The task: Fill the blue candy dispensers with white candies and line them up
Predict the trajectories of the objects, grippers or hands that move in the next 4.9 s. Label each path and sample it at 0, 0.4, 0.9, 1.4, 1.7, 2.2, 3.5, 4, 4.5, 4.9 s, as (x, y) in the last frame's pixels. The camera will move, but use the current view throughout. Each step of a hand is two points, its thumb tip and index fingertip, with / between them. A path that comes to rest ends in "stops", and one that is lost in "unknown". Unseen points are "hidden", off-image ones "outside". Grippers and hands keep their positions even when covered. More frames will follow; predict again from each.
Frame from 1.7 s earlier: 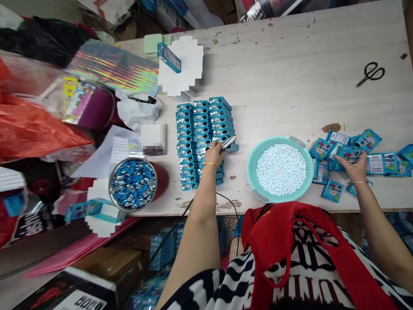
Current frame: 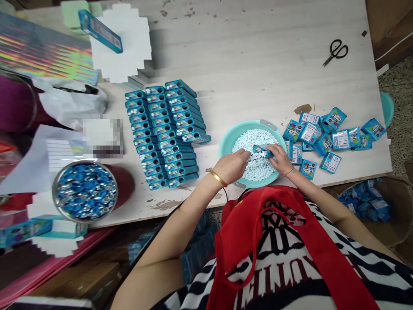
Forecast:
metal scoop: (254, 157) (248, 141) (259, 160) (257, 159) (258, 156) (250, 143) (263, 153) (257, 152) (261, 163) (255, 157)
blue candy dispenser: (262, 152) (268, 147) (277, 137) (273, 141) (262, 152) (270, 145) (265, 153) (269, 143) (269, 141) (262, 151)
left hand: (245, 162)/(250, 158) (239, 151)/(242, 147) (256, 165)/(260, 161) (251, 165)/(252, 159) (247, 162)/(252, 160) (242, 150)/(246, 147) (252, 160)/(257, 154) (252, 158)/(257, 155) (255, 170)/(259, 162) (244, 164)/(250, 157)
right hand: (270, 157)/(263, 148) (272, 153)/(271, 145) (276, 144)/(282, 135) (276, 149)/(277, 140) (271, 157)/(264, 149) (273, 151)/(272, 142) (270, 157)/(263, 149) (271, 148)/(271, 140) (271, 147)/(273, 139) (269, 156)/(263, 148)

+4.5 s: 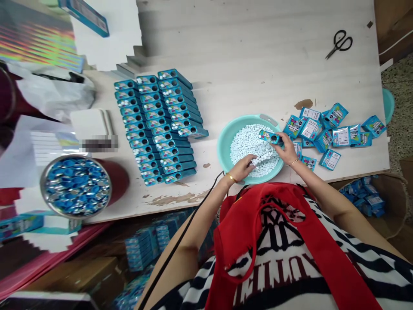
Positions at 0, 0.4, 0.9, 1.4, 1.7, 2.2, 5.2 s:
metal scoop: (261, 159) (255, 153) (253, 149) (215, 138) (190, 133) (220, 159) (249, 157)
blue candy dispenser: (270, 137) (261, 147) (266, 152) (225, 144) (196, 138) stops
left hand: (255, 166)/(258, 159) (243, 160)/(249, 153) (249, 161)/(250, 148) (220, 151)/(216, 143) (194, 143)/(189, 137) (222, 163)/(222, 165) (251, 160)/(251, 156)
right hand: (272, 144)/(273, 135) (269, 152)/(263, 144) (265, 155)/(263, 147) (260, 148)/(263, 134) (273, 138)/(276, 129) (274, 129)/(278, 128) unknown

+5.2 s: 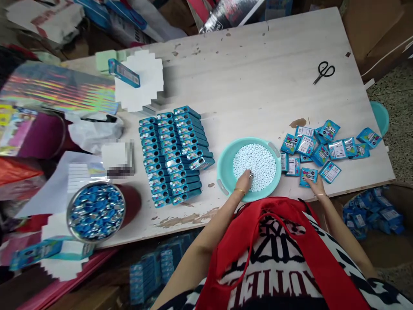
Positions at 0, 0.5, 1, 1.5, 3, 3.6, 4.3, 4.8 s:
metal scoop: (250, 174) (257, 171) (251, 171) (251, 164) (254, 173) (254, 169) (254, 170) (242, 160)
blue candy dispenser: hidden (287, 161) (264, 166) (266, 167) (262, 168) (278, 158) (264, 166) (268, 164)
left hand: (252, 177)/(252, 173) (251, 177)/(251, 171) (240, 179)/(244, 173) (238, 171)/(240, 168) (242, 177)/(246, 178) (254, 175)/(258, 169) (242, 176)/(247, 175) (234, 169)/(237, 164)

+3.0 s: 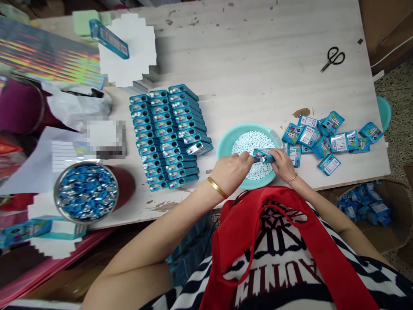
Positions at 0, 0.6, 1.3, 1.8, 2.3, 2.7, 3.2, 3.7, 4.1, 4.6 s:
metal scoop: (256, 159) (254, 158) (255, 157) (242, 147) (253, 160) (254, 160) (253, 162) (217, 149) (200, 149) (241, 148)
blue candy dispenser: (263, 156) (280, 147) (265, 154) (269, 153) (284, 146) (269, 152) (262, 159) (226, 149) (201, 153) (200, 152)
left hand: (244, 163)/(247, 164) (253, 164)/(257, 159) (243, 162)/(248, 161) (234, 156)/(238, 151) (253, 164)/(255, 159) (243, 167)/(248, 161) (239, 168)/(243, 166) (215, 160)/(212, 150) (197, 159)/(196, 153) (233, 156)/(235, 152)
right hand: (273, 161)/(266, 153) (285, 155)/(284, 146) (275, 159)/(269, 150) (278, 159)/(272, 150) (287, 153)/(288, 144) (278, 158)/(273, 149) (269, 164)/(265, 155) (288, 133)/(297, 122) (291, 132)/(297, 129) unknown

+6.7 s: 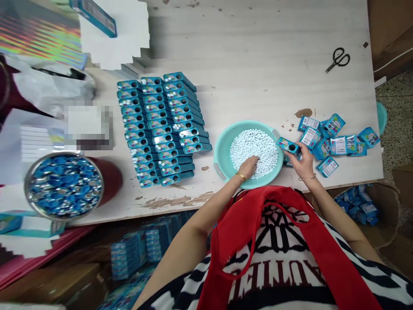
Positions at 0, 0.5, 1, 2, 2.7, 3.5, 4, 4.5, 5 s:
metal scoop: (258, 159) (261, 158) (260, 149) (258, 156) (248, 146) (259, 160) (265, 163) (260, 162) (189, 161)
blue candy dispenser: (288, 146) (272, 152) (272, 155) (277, 151) (274, 152) (282, 153) (267, 160) (267, 169) (196, 167)
left hand: (255, 165)/(260, 160) (248, 164)/(253, 159) (245, 156)/(248, 153) (247, 166)/(251, 159) (240, 154)/(243, 150) (248, 168)/(251, 161) (252, 168)/(255, 165) (252, 172)/(251, 164) (194, 171)/(187, 166)
right hand: (287, 152)/(292, 145) (277, 158)/(273, 148) (274, 159)/(270, 149) (279, 157)/(278, 147) (275, 158)/(276, 149) (282, 158)/(283, 148) (269, 163)/(266, 153) (274, 166)/(273, 155) (290, 166)/(292, 149)

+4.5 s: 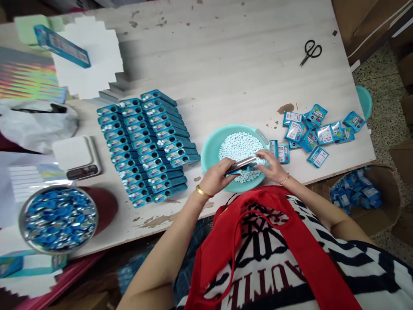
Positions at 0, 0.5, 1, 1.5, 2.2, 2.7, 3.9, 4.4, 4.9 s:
metal scoop: (243, 163) (176, 173) (184, 161) (236, 146) (243, 161) (242, 161) (243, 165) (245, 161) (242, 156)
blue candy dispenser: (245, 168) (181, 179) (182, 168) stops
blue candy dispenser: (283, 153) (280, 153) (292, 151) (285, 147) (269, 151) (251, 158) (261, 149) (250, 157) (260, 146)
left hand: (236, 174)/(235, 166) (182, 183)/(174, 180) (192, 172)/(185, 166) (231, 155)/(235, 150) (234, 169)/(237, 163) (228, 168)/(237, 160) (234, 171)/(237, 165) (231, 169)/(235, 167) (237, 163)/(242, 161)
right hand: (257, 164)/(256, 154) (281, 162)/(280, 145) (308, 149)/(285, 146) (292, 148)/(290, 141) (273, 157)/(273, 148) (262, 162)/(254, 154) (269, 154)/(265, 146) (261, 161)/(254, 152) (267, 153)/(265, 145)

